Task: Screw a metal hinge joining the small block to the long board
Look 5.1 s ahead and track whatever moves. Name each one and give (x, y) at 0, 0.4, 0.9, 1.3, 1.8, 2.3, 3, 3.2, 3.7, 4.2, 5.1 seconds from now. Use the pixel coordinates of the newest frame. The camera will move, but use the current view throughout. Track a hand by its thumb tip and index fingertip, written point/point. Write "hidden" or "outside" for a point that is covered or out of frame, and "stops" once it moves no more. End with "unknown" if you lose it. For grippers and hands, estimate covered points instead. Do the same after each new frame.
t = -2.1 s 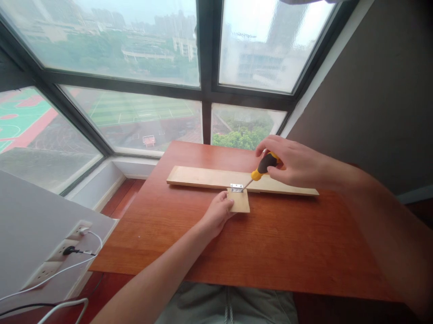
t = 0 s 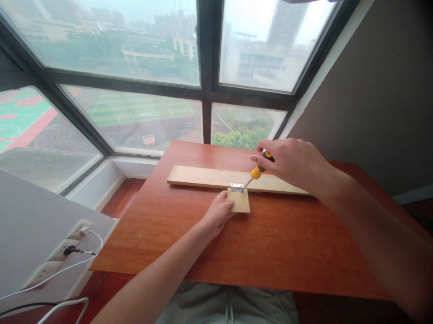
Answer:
yellow and black screwdriver: (257, 172) (257, 171) (254, 173) (259, 173) (256, 170) (251, 173) (247, 171) (245, 171) (244, 174) (244, 174) (247, 172)
right hand: (256, 157)/(262, 156) (257, 158)/(259, 153) (260, 168)/(252, 160) (259, 158)/(270, 160) (258, 150)/(270, 151) (253, 156)/(263, 157) (249, 159)/(247, 154) (248, 162)/(242, 157) (243, 163)/(242, 159) (241, 160)/(238, 154) (246, 149)/(255, 158)

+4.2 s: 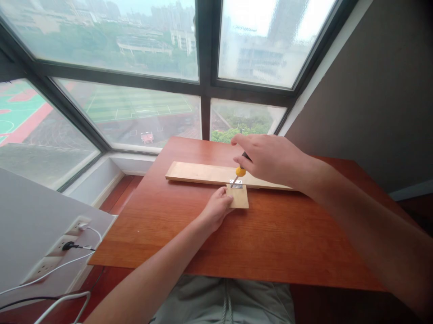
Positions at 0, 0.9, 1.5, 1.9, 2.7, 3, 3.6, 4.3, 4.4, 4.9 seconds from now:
yellow and black screwdriver: (242, 170) (245, 168) (250, 158) (261, 169) (265, 186) (267, 185) stops
small wooden block with metal hinge: (237, 196) (237, 197) (237, 196) (236, 196) (234, 196) (235, 196) (237, 174) (235, 173) (235, 172) (243, 186)
left hand: (237, 198)/(234, 191) (236, 198)/(234, 191) (236, 197)/(236, 191) (236, 195)/(236, 191) (221, 193)/(222, 192) (217, 201)/(226, 198) (229, 171)/(231, 167) (229, 167)/(230, 169) (230, 164)/(231, 162) (233, 189)/(234, 193)
right hand: (239, 156)/(236, 150) (244, 144)/(253, 154) (255, 131)/(260, 135) (276, 161)/(270, 167) (257, 190)/(259, 192) (260, 187)/(262, 192) stops

